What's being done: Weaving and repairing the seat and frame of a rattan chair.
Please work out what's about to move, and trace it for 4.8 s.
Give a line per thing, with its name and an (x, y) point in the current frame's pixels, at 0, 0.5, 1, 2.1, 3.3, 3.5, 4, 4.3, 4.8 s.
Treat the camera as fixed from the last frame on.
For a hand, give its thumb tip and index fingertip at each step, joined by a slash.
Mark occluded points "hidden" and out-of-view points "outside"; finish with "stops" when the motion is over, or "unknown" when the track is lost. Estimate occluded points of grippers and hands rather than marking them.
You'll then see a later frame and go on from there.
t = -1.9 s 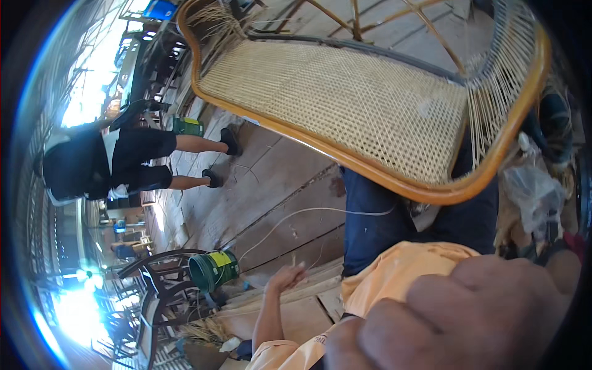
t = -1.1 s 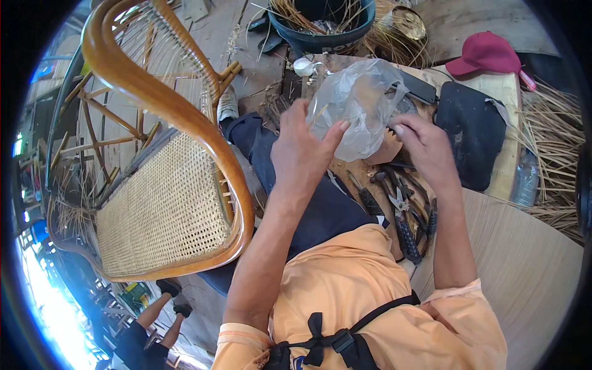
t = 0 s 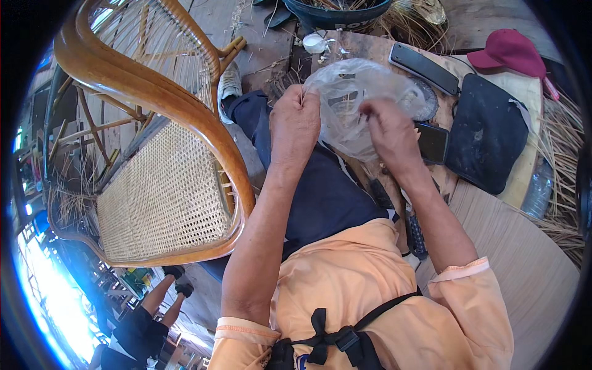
clear plastic bag: (363, 106) (356, 111) (357, 111) (370, 111) (373, 111) (375, 111) (374, 115) stops
long thin rattan strand: hidden hidden hidden (270, 177) (274, 173) (274, 173) (273, 175) (271, 175) (261, 204)
left hand: (312, 92)/(311, 99) (311, 102)/(305, 92) (317, 102)/(310, 98) (325, 99)/(318, 94) (333, 101)/(327, 94) (331, 104)/(326, 97) (329, 102)/(323, 96) (329, 102)/(323, 94) (334, 132)/(330, 122)
right hand: (369, 123)/(359, 115) (349, 135)/(338, 120) (346, 121)/(344, 112) (373, 113)/(369, 111) (373, 106)/(366, 95) (369, 112)/(366, 102) (361, 124)/(365, 120) (366, 121)/(371, 131) (376, 132)/(372, 132)

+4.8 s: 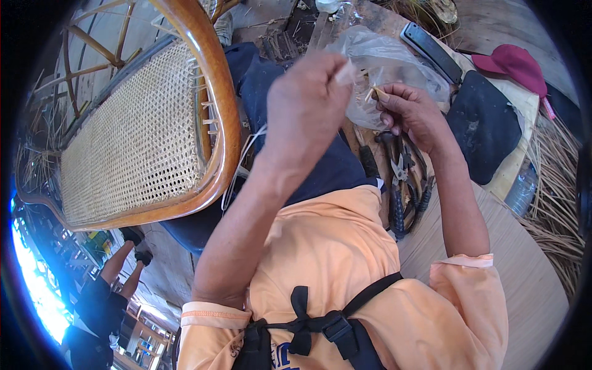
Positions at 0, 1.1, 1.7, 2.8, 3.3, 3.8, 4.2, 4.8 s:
long thin rattan strand: (248, 148) (258, 157) (264, 156) (163, 243) (189, 203) (198, 195) stops
small wooden peg: (378, 92) (399, 98) (399, 98) hidden hidden hidden hidden hidden
left hand: (350, 77)/(345, 69) (360, 95)/(358, 95) (370, 95)/(368, 91) (149, 87)/(159, 90) (208, 42)/(211, 37) (221, 41)/(223, 36) (223, 40)/(223, 37) (227, 50)/(232, 43)
right hand: (381, 95)/(375, 96) (397, 104)/(391, 102) (407, 96)/(405, 89) (77, 32)/(92, 16) outside (205, 15)/(212, 14) (203, 9)/(216, 5) (228, 18)/(233, 19)

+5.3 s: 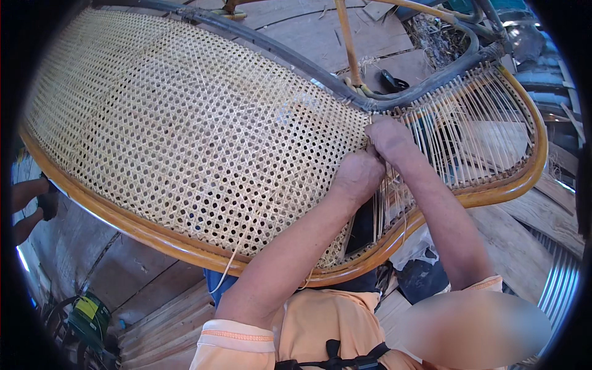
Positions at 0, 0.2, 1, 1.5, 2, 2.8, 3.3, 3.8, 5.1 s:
long thin rattan strand: (237, 248) (239, 253) (239, 251) (235, 241) (196, 247) (271, 272) (267, 264) (273, 266) (447, 306)
left hand: (372, 166)/(370, 166) (377, 167)/(376, 169) (379, 165)/(378, 168) (376, 161)/(374, 160) (350, 124)/(348, 120) (347, 135)/(343, 129) (345, 127)/(341, 123) (344, 128)/(340, 123) (450, 346)/(445, 350)
right hand: (370, 133)/(374, 134) (380, 135)/(376, 133) (377, 131)/(376, 130) (379, 130)/(378, 130) (428, 139)/(425, 130) (415, 262)/(415, 258) (352, 276)/(360, 270) (366, 275)/(369, 270) (394, 237)/(393, 232)

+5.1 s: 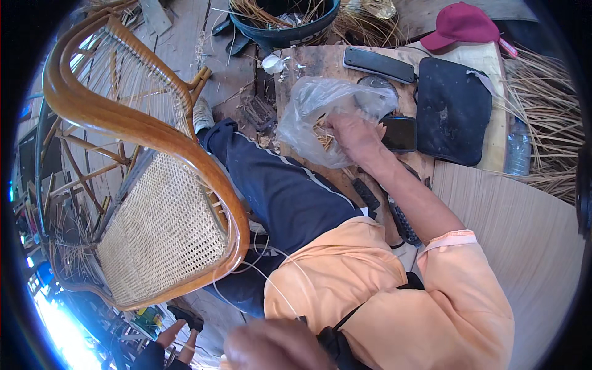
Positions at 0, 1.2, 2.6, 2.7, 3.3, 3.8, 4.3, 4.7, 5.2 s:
long thin rattan strand: (259, 270) (195, 301) (231, 300) (231, 299) (233, 303) (217, 313) (273, 257) (245, 250) (230, 264)
small wooden peg: hidden (256, 212) (211, 109) (208, 113) (207, 114) hidden hidden hidden hidden
left hand: (326, 366)/(356, 363) (255, 225)/(259, 212) (207, 133)/(207, 126) (207, 133)/(207, 126) (209, 137)/(212, 131) (209, 138)/(215, 135) (207, 134)/(206, 129) (189, 129)/(185, 122) (179, 164)/(178, 157)
right hand: (335, 129)/(331, 124) (257, 210)/(254, 202) (200, 103)/(205, 100) (196, 107)/(202, 104) (196, 110)/(204, 105) (201, 109)/(208, 102) (116, 177)/(108, 165) (388, 176)/(389, 169) (381, 210)/(387, 194)

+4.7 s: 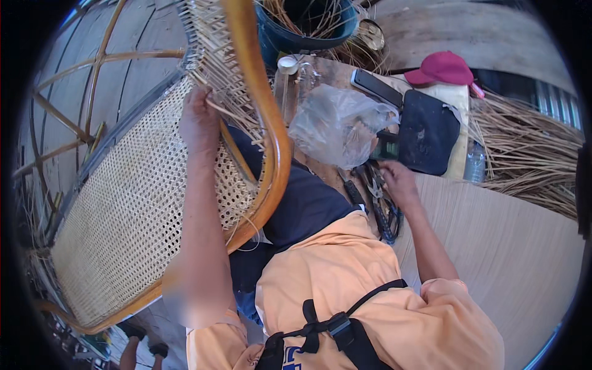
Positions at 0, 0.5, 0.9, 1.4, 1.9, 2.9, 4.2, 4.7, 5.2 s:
long thin rattan strand: (250, 236) (240, 249) (245, 258) (256, 249) (269, 247) (275, 242) (273, 245) (272, 244) (263, 248)
hammer with dark wrapped handle: (379, 213) (379, 213) (379, 213) (364, 190) (328, 229) (234, 121) (226, 117) (240, 121) (377, 185)
left hand: (211, 97)/(209, 89) (200, 127)/(196, 120) (220, 137)/(216, 129) (232, 134)/(227, 126) (241, 131)/(239, 129) (244, 131)/(244, 129) (243, 134)/(242, 134) (248, 133)/(245, 130) (254, 145)/(248, 141)
right hand: (383, 170)/(382, 165) (366, 203)/(372, 190) (391, 196)/(394, 185) (369, 187)/(370, 185) (346, 165)/(332, 141) (225, 96)/(242, 102) (211, 91)/(228, 91) (218, 98)/(234, 97) (379, 202)/(382, 193)

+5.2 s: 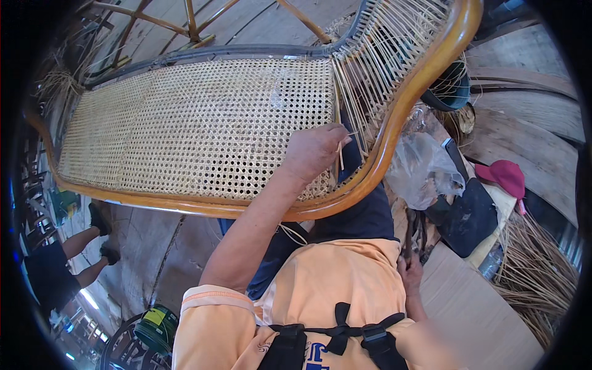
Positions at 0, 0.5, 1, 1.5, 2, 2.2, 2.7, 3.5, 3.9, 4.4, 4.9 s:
long thin rattan strand: (294, 234) (265, 258) (259, 257) (297, 223) (299, 224) (296, 223) (294, 222) (284, 219) (287, 222) (288, 225) (294, 228)
hammer with dark wrapped handle: (410, 242) hidden hidden hidden hidden hidden hidden (393, 233) (393, 233) (393, 233) hidden
black-handled scissors: hidden hidden hidden hidden hidden hidden hidden (407, 247) (409, 259) (406, 250) (391, 162)
left hand: (347, 143)/(344, 137) (355, 182)/(357, 173) (346, 186)/(350, 173) (350, 136)/(349, 145) (357, 140)/(356, 148) (360, 140)/(357, 147) (361, 143)/(358, 146) (351, 145)/(352, 150) (360, 145)/(359, 152) (361, 150)/(360, 153) (365, 151)/(363, 154)
right hand: (401, 259)/(407, 253) (392, 195)/(384, 193) (348, 146)/(343, 153) (356, 162)/(350, 167) (365, 169)/(363, 178) (369, 169)/(369, 176) (368, 174)/(368, 181) (402, 253)/(409, 244) (412, 257)/(412, 251) (409, 226)/(403, 229) (392, 176)/(425, 161)

